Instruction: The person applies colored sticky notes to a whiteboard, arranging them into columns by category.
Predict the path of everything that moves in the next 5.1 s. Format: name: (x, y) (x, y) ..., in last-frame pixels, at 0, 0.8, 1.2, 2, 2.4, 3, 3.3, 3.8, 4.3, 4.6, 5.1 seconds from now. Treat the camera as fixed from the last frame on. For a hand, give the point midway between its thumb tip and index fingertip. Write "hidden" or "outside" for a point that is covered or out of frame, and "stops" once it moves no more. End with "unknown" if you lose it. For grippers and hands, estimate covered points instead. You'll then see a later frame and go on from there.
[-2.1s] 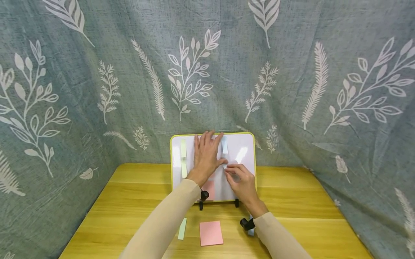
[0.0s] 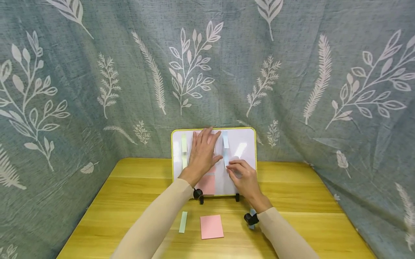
left hand: (226, 144) (223, 157) (222, 167) (224, 183) (228, 192) (238, 205) (243, 210) (247, 215) (251, 217) (254, 218) (256, 217)
right hand: (231, 167) (234, 172) (236, 177) (243, 192) (247, 204) (251, 218) (251, 220) (252, 221) (254, 218) (255, 216) (257, 215)

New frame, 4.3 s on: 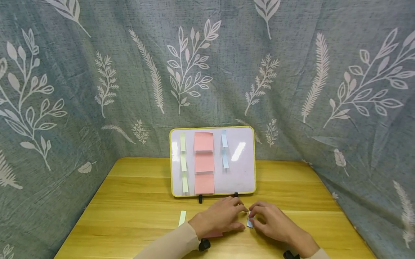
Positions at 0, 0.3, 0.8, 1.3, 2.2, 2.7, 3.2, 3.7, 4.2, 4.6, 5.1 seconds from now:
light blue sticky note strip: (250, 220) (250, 220) (251, 218) (251, 216) (251, 214) (253, 208) (254, 199) (257, 183) (249, 181) (244, 180) (239, 180)
left hand: (250, 216) (252, 216) (255, 216) (255, 214) (255, 214) (254, 213) (254, 212) (255, 214) (254, 212) (247, 205) (236, 195)
right hand: (252, 216) (254, 215) (256, 213) (257, 213) (255, 209) (258, 200) (261, 189) (263, 180) (257, 180) (251, 181) (246, 182)

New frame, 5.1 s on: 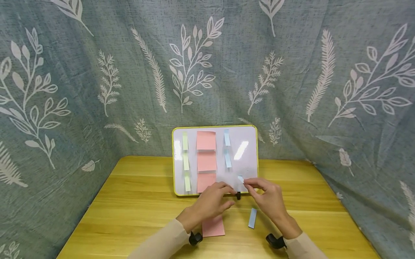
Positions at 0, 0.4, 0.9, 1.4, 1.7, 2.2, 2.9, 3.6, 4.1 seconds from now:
light blue sticky note strip: (241, 180) (238, 179) (232, 179) stops
left hand: (239, 195) (233, 186) (229, 173) (230, 170) stops
right hand: (248, 182) (245, 183) (238, 183) stops

